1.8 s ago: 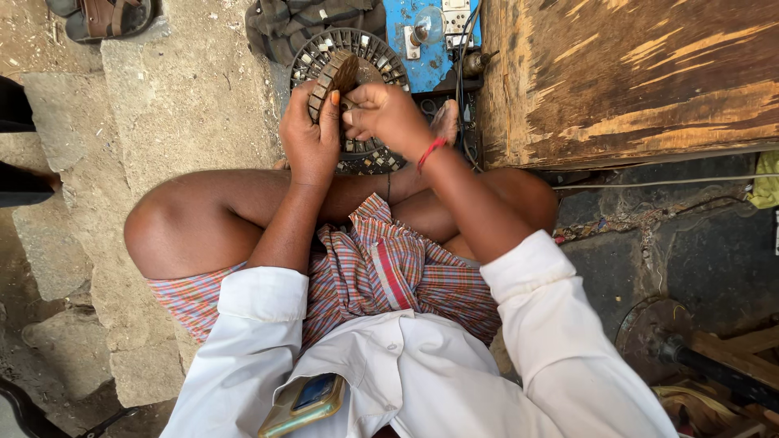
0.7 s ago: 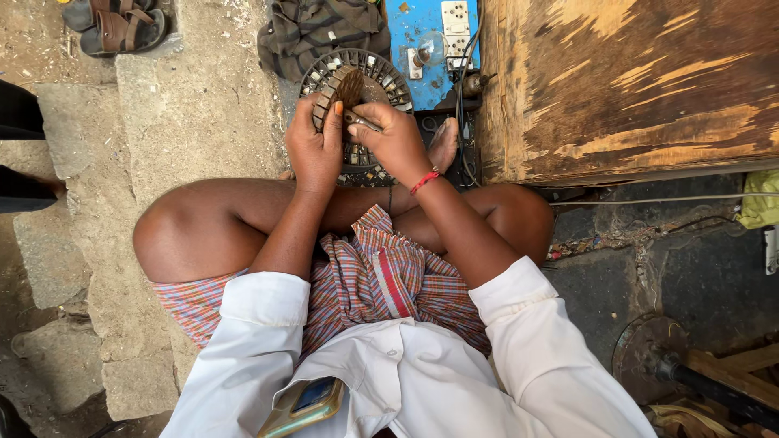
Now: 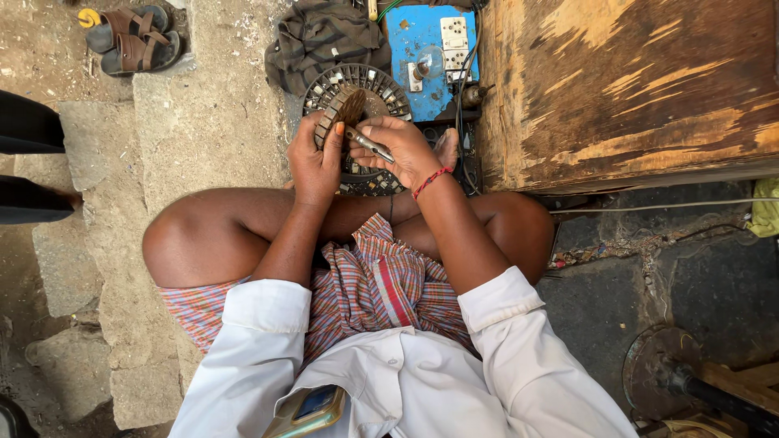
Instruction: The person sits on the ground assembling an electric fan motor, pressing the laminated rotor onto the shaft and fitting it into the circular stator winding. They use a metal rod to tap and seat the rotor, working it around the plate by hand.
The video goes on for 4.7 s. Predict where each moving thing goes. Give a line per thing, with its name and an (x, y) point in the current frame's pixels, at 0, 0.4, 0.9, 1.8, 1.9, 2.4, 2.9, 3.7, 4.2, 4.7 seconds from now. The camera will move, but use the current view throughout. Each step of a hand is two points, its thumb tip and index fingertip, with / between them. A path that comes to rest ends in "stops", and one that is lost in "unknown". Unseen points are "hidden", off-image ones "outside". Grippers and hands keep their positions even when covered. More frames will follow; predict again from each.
left hand: (339, 126)/(329, 119) (328, 124)/(321, 118) (322, 130)/(313, 126) (331, 122)/(324, 116) (333, 122)/(325, 116) (344, 122)/(335, 112) (343, 120)/(337, 116) stops
right hand: (369, 127)/(361, 129) (404, 131)/(395, 122) (454, 231)/(443, 205) (373, 122)/(370, 115) (361, 118)/(361, 112) (366, 134)/(361, 129) (371, 129)/(366, 127) (364, 125)/(361, 123) (363, 129)/(366, 128) (358, 129)/(361, 126)

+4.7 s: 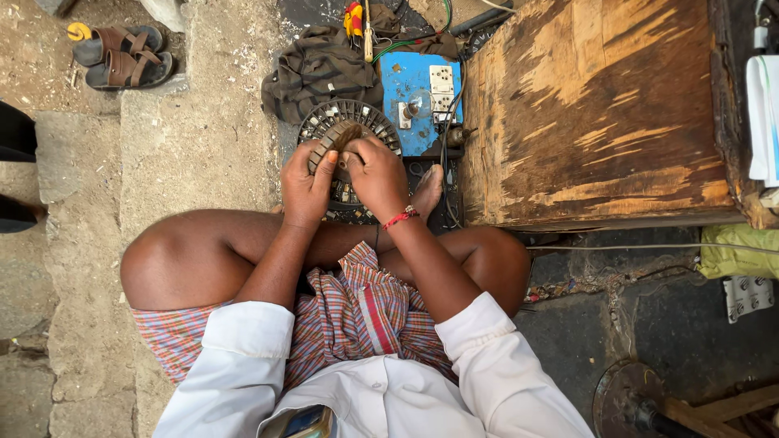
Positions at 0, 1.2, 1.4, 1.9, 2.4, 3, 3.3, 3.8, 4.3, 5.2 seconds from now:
right hand: (347, 160)/(350, 157) (345, 155)/(346, 153) (343, 173)/(343, 168) (358, 146)/(353, 145) (345, 162)/(341, 157) (342, 162)/(342, 159) (345, 159)/(346, 157) (345, 153)/(346, 152) stops

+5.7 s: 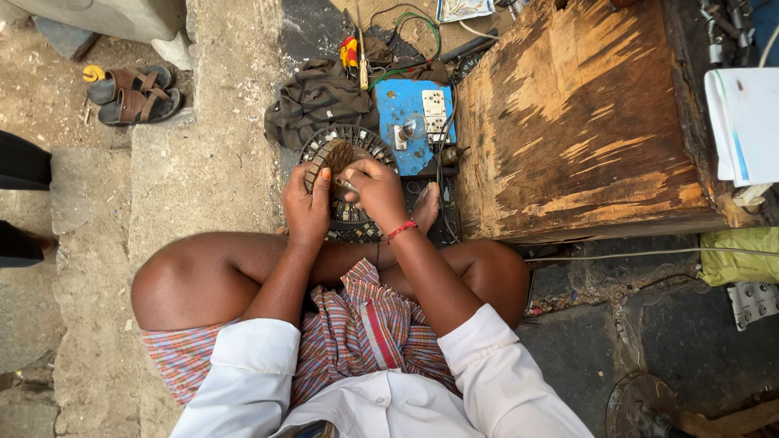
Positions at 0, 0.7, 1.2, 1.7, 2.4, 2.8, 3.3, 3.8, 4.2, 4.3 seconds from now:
slotted metal rotor disc with shaft: (333, 164) (334, 162) (341, 165) (341, 165) (357, 180) stops
left hand: (326, 170)/(319, 170) (328, 168)/(322, 169) (338, 172)/(329, 170) (338, 171)/(330, 167) (331, 163)/(341, 164) stops
right hand: (350, 172)/(346, 174) (356, 185)/(355, 179) (358, 179)/(356, 176) (357, 172)/(353, 175) (392, 174)/(388, 174) (373, 179)/(376, 177) (370, 188)/(371, 182) (374, 173)/(372, 170) (394, 170)/(390, 162) (393, 173)/(391, 164)

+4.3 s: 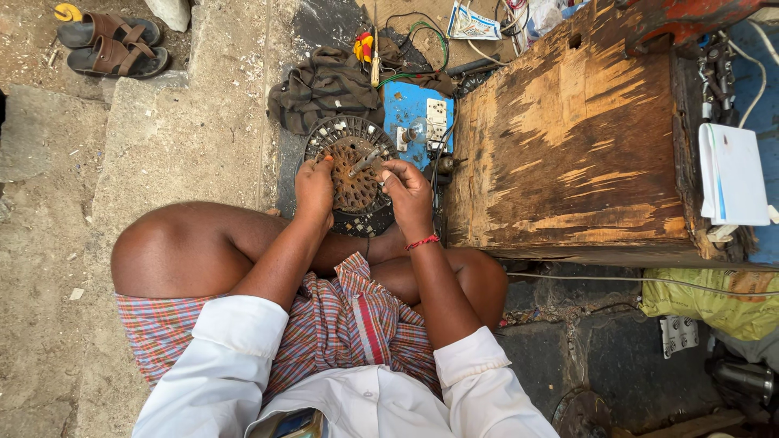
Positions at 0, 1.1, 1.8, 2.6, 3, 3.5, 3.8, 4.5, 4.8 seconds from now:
slotted metal rotor disc with shaft: (352, 174) (346, 152) (340, 155) (342, 153) (341, 152) (340, 155) stops
left hand: (328, 155)/(334, 159) (346, 160)/(337, 147) (337, 164)/(329, 153) (339, 163)/(331, 151) (335, 161)/(327, 153) (335, 165)/(327, 156) (330, 164)/(323, 156) stops
right hand: (385, 173)/(384, 164) (368, 171)/(368, 159) (353, 183)/(353, 167) (349, 178)/(350, 167) (345, 174)/(347, 161) (347, 181)/(349, 166) (345, 177)/(342, 168) (347, 182)/(343, 165) (338, 179)/(339, 164)

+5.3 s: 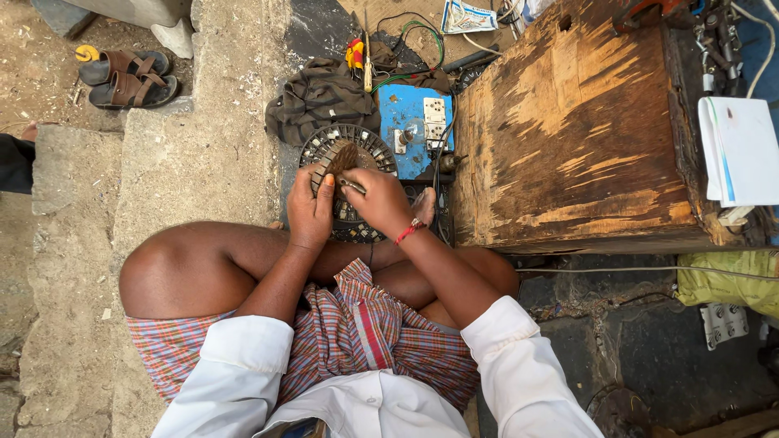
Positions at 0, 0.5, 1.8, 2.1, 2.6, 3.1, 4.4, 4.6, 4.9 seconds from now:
slotted metal rotor disc with shaft: (336, 165) (336, 168) (348, 166) (353, 165) (355, 169) (358, 170) (332, 176) (336, 178) (340, 177)
left hand: (329, 176)/(322, 168) (329, 178)/(322, 170) (344, 166)/(338, 153) (346, 166)/(340, 156) (350, 173)/(341, 163) (348, 170)/(346, 160) (305, 157)/(318, 159) (310, 160)/(322, 162) (321, 159)/(329, 160)
right hand: (345, 191)/(345, 174) (343, 189)/(343, 174) (354, 190)/(357, 177) (356, 191)/(358, 182) (360, 181)/(359, 183) (379, 166)/(374, 170) (393, 170)/(393, 164) (401, 166)/(399, 165) (394, 175)/(393, 169)

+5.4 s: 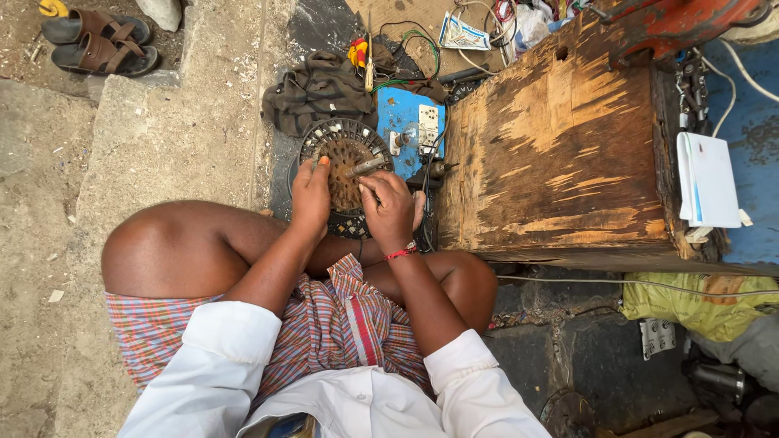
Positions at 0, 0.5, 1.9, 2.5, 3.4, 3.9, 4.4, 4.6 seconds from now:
slotted metal rotor disc with shaft: (341, 172) (341, 173) (361, 162) (368, 167) (363, 169) (359, 170) (369, 174) (370, 172)
left hand: (324, 157)/(334, 158) (324, 163)/(331, 162) (357, 158)/(361, 141) (364, 174)/(365, 160) (358, 177)/(360, 161) (353, 176)/(354, 162) (363, 183)/(364, 168) (364, 180)/(365, 164)
right hand: (364, 187)/(364, 179) (356, 189)/(356, 182) (374, 170)/(373, 164) (374, 191)/(367, 187) (378, 189)/(369, 183) (374, 194)/(364, 188) stops

